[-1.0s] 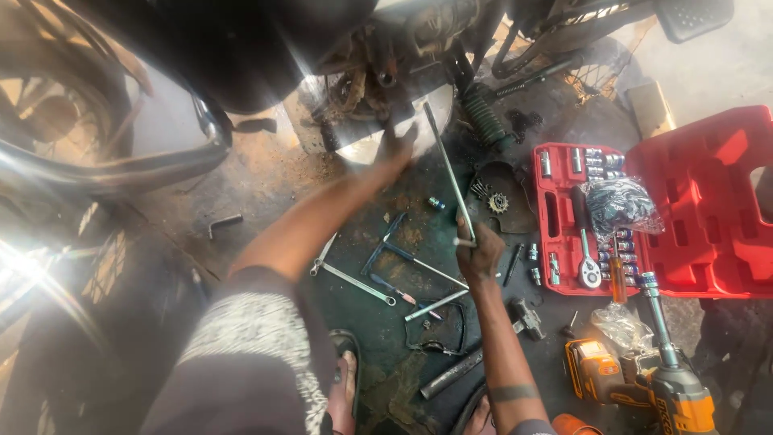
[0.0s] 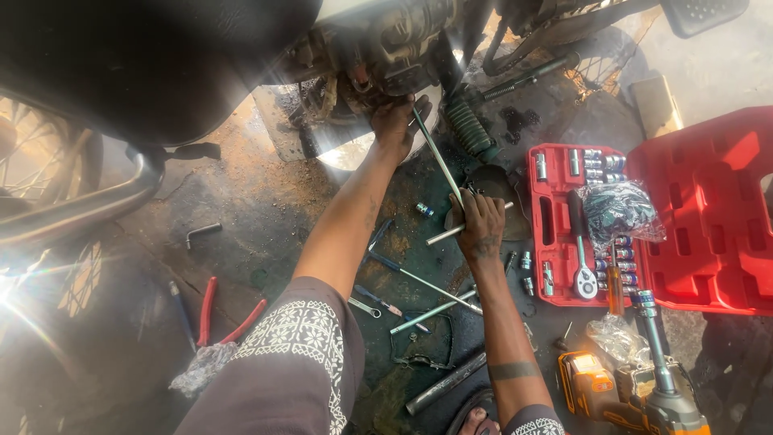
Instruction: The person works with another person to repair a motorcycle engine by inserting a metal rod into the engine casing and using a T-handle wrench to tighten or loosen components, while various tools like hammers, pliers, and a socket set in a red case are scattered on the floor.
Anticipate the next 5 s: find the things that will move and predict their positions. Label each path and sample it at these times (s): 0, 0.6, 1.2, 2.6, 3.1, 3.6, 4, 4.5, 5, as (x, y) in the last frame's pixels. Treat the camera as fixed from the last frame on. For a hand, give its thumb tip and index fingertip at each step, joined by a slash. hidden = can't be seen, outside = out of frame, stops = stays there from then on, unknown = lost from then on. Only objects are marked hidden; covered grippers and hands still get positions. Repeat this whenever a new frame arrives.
long silver T-handle wrench: (442, 167) (440, 161) (450, 161) (361, 271) (361, 271) (370, 264) (351, 259) (209, 241) (207, 234)
left hand: (414, 97)/(411, 93) (489, 255)/(500, 208) (496, 251)/(510, 206) unknown
right hand: (451, 199)/(462, 191) (468, 204)/(471, 191) (465, 209)/(489, 201) (450, 216)/(451, 198) (386, 236)/(382, 233) (417, 297)/(419, 284) (420, 273)/(414, 270) (324, 234)/(321, 198) (316, 233)/(309, 198)

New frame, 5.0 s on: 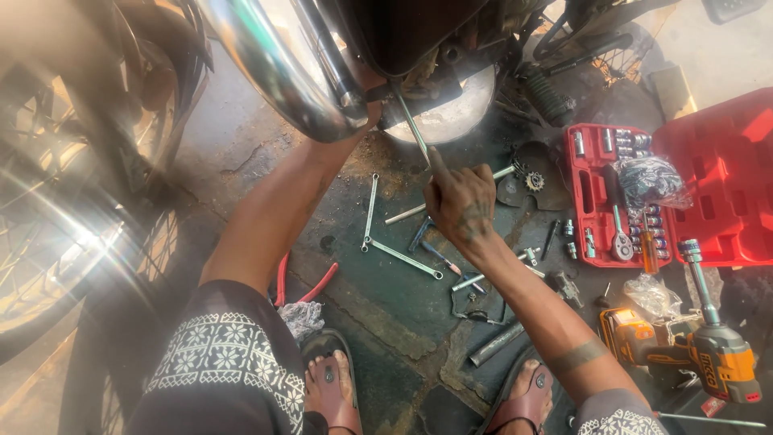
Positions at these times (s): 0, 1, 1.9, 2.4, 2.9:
long silver T-handle wrench: (420, 143) (426, 153) (445, 136) (446, 131) (457, 129)
left hand: (368, 63)/(368, 57) (391, 78)/(375, 61) (406, 35)/(416, 72) (400, 36)/(406, 69) (394, 58)/(403, 66)
right hand: (434, 179)/(432, 146) (409, 183)/(428, 145) (453, 151)/(450, 129) (454, 150)/(446, 131) (443, 143)/(446, 120)

